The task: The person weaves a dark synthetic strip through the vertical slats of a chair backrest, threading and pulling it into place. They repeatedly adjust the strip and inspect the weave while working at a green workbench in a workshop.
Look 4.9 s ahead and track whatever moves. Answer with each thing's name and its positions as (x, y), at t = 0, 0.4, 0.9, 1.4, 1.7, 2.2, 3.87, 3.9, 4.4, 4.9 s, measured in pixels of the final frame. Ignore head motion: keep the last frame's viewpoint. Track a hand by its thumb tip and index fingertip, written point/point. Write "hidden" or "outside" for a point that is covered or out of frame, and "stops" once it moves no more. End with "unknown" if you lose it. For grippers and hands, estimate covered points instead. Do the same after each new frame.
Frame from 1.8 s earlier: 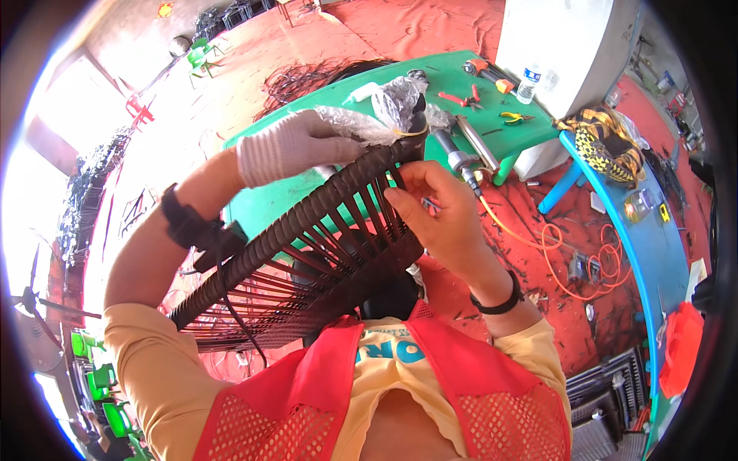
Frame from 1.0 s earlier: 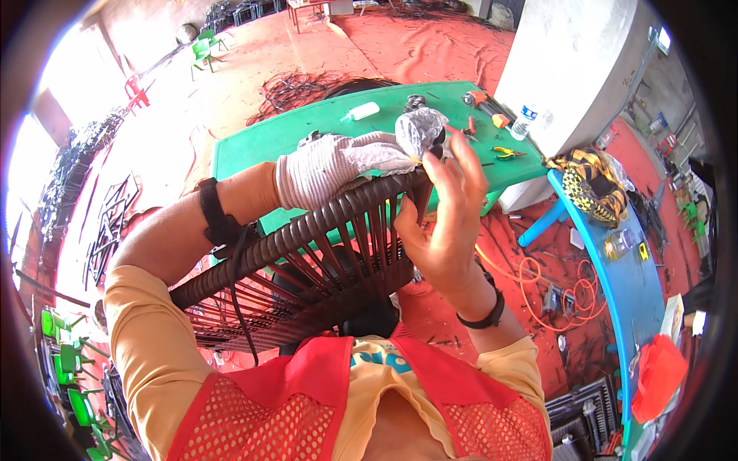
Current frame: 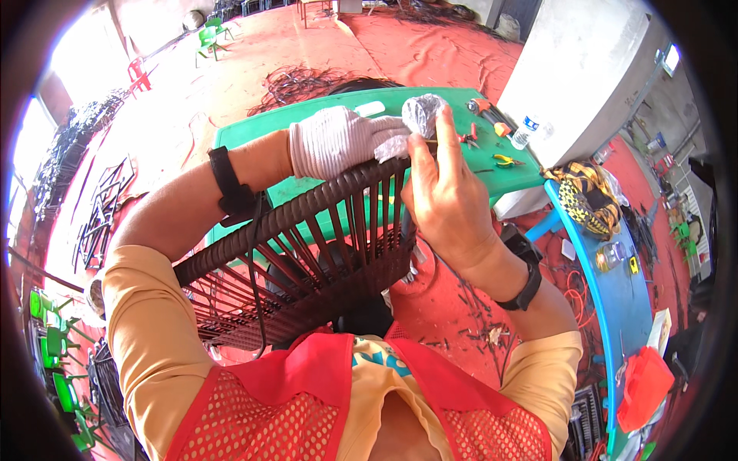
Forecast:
dark woven chair backrest: (314, 272) (313, 271) (314, 279) (319, 282) (317, 277) (319, 275) (315, 260) (312, 258) (312, 267) (303, 258)
left hand: (379, 157)/(410, 142) (386, 150)/(409, 135) (394, 164)/(407, 161) (386, 170)/(412, 155) (381, 155)/(405, 148) (364, 147)/(385, 132) (325, 157)/(330, 147) (330, 159)/(335, 149) (223, 194)/(230, 182) (220, 285)/(238, 290)
right hand: (422, 165)/(422, 131) (415, 155)/(413, 123) (439, 155)/(437, 132) (441, 155)/(426, 153) (406, 187)/(438, 136) (427, 181)/(435, 134) (410, 351)/(409, 355) (410, 353)/(411, 356) (456, 318)/(450, 320) (404, 247)/(409, 238)

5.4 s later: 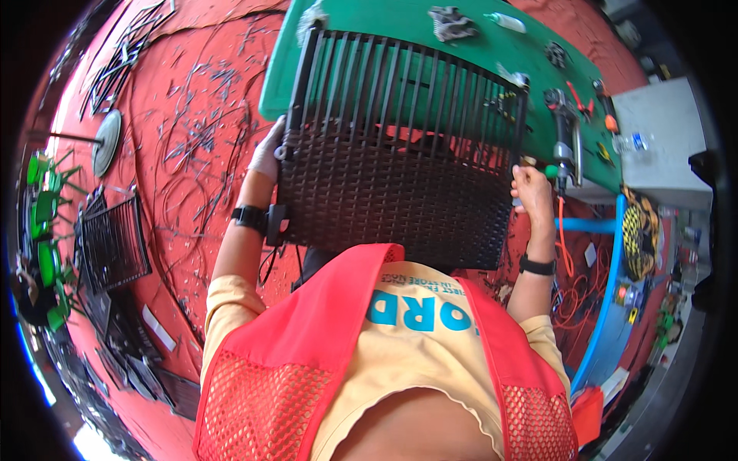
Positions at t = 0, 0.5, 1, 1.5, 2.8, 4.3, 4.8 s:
dark synthetic weaving strip: hidden hidden (254, 131) (283, 104) (328, 106) (328, 112) (326, 106)
left hand: (284, 117)/(305, 118) (286, 121)/(295, 128) (293, 129)/(294, 127) (311, 132)/(317, 122) (320, 114)/(321, 116) (317, 125)/(312, 120) (329, 123)/(317, 122)
right hand: (517, 166)/(515, 176) (513, 144)/(524, 155) (471, 145)/(481, 128) (372, 172)/(368, 150) (337, 109)/(341, 112) (347, 119)/(349, 120) (332, 106)/(337, 107)

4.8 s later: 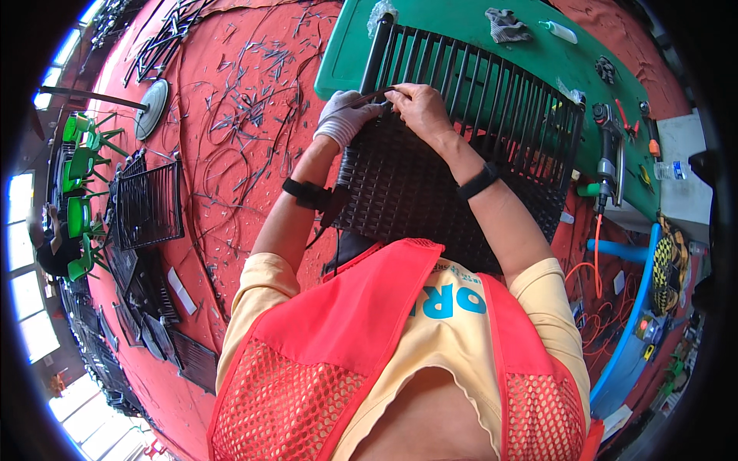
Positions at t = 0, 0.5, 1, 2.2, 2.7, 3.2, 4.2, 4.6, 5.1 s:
dark woven chair backrest: (467, 148) (467, 146) (468, 146) (472, 144) (468, 144) (461, 145) (448, 140) stops
dark synthetic weaving strip: (381, 92) (382, 106) (366, 76) (408, 58) (404, 71) (400, 84) (379, 80) (380, 78) (370, 67)
left hand: (382, 109)/(370, 107) (378, 110)/(365, 112) (385, 112)/(381, 111) (386, 115)/(381, 110) (357, 92)/(358, 86) (354, 112)/(363, 125) (351, 101)/(361, 100) (371, 120)/(375, 118) (362, 113)/(361, 112)
right hand: (387, 93)/(391, 94) (387, 112)/(378, 117) (397, 114)/(396, 95) (421, 97)/(414, 101) (421, 124)/(411, 132) (417, 124)/(410, 135) (397, 120)/(389, 131) (396, 119)/(388, 133) (398, 97)/(386, 105)

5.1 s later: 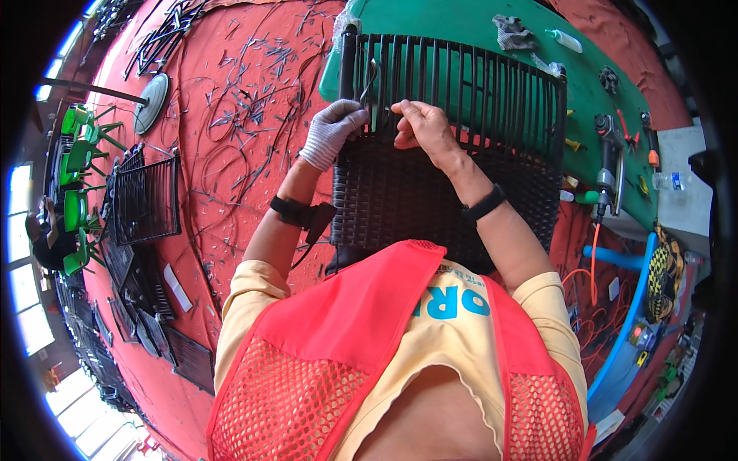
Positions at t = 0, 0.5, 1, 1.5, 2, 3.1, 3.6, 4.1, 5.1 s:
dark synthetic weaving strip: (375, 69) (378, 75) (388, 75) (396, 83) (399, 77) (436, 88) (431, 88) (419, 82) (435, 93)
left hand: (365, 115)/(363, 115) (378, 115)/(374, 115) (389, 126)/(390, 122) (400, 137)/(403, 127) (411, 125)/(411, 121) (426, 133)/(427, 124) (434, 134)/(431, 127) (436, 141)/(435, 139) (440, 127)/(438, 125)
right hand: (401, 101)/(390, 108) (399, 114)/(388, 118) (408, 124)/(399, 123) (414, 132)/(410, 126) (432, 119)/(420, 117) (467, 122)/(461, 113) (450, 111)/(461, 116) (447, 99)/(447, 108) (460, 121)/(449, 118)

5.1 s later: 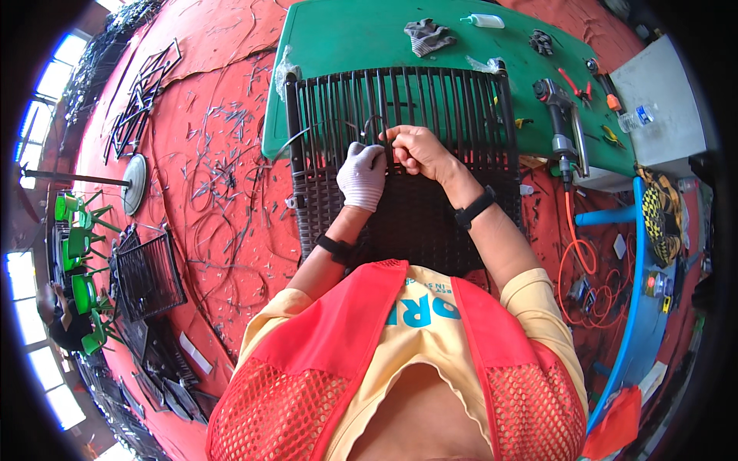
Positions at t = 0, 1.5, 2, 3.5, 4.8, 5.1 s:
dark synthetic weaving strip: (367, 122) (399, 136) (418, 166) (409, 139) (440, 144) (440, 125)
left hand: (381, 153)/(379, 151) (408, 152)/(406, 150) (398, 167)/(394, 150) (413, 171)/(413, 163) (437, 165)/(442, 152) (442, 150)/(439, 147)
right hand: (396, 141)/(386, 141) (420, 154)/(416, 160) (440, 169)/(451, 175) (440, 142)/(431, 148) (452, 163)/(460, 154) (464, 143)/(458, 151)

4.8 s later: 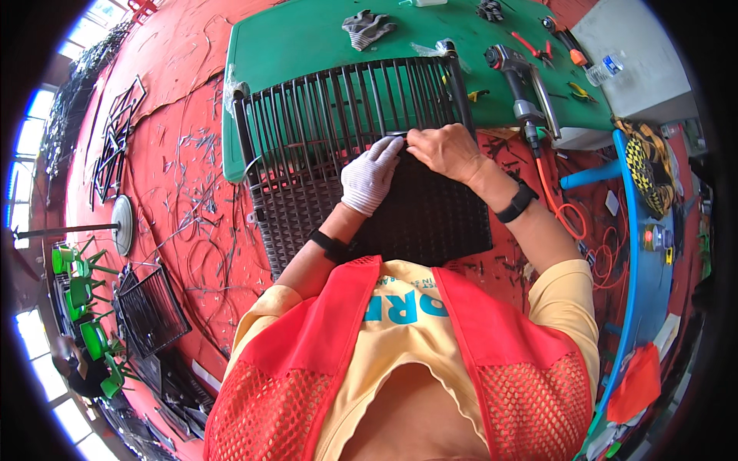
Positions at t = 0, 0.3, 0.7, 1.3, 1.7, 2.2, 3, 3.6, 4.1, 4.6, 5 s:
dark woven chair backrest: (364, 164) (370, 160) (372, 160) (367, 164) (354, 164) (341, 174) stops
dark synthetic weaving strip: (394, 135) (391, 115) (406, 131) (430, 154) (408, 157) (402, 156) (399, 115) (382, 92) (398, 145) (407, 122) (401, 109)
left hand: (395, 156)/(397, 142) (398, 140)/(394, 137) (405, 144)/(404, 141) (409, 157)/(407, 150) (384, 165)/(385, 158) (367, 171)/(365, 164) (382, 146)/(382, 143) (393, 148)/(390, 147) (394, 150)/(392, 145) (404, 153)/(403, 145) (397, 133)/(394, 133)
right hand: (410, 151)/(416, 140) (419, 129)/(416, 138) (417, 135)/(408, 136) (451, 151)/(466, 149) (430, 158)/(442, 159) (436, 153)/(445, 148) (421, 119)/(423, 117) (406, 140)/(397, 139) (408, 149)/(408, 143) (423, 133)/(422, 128) (416, 131)/(412, 136)

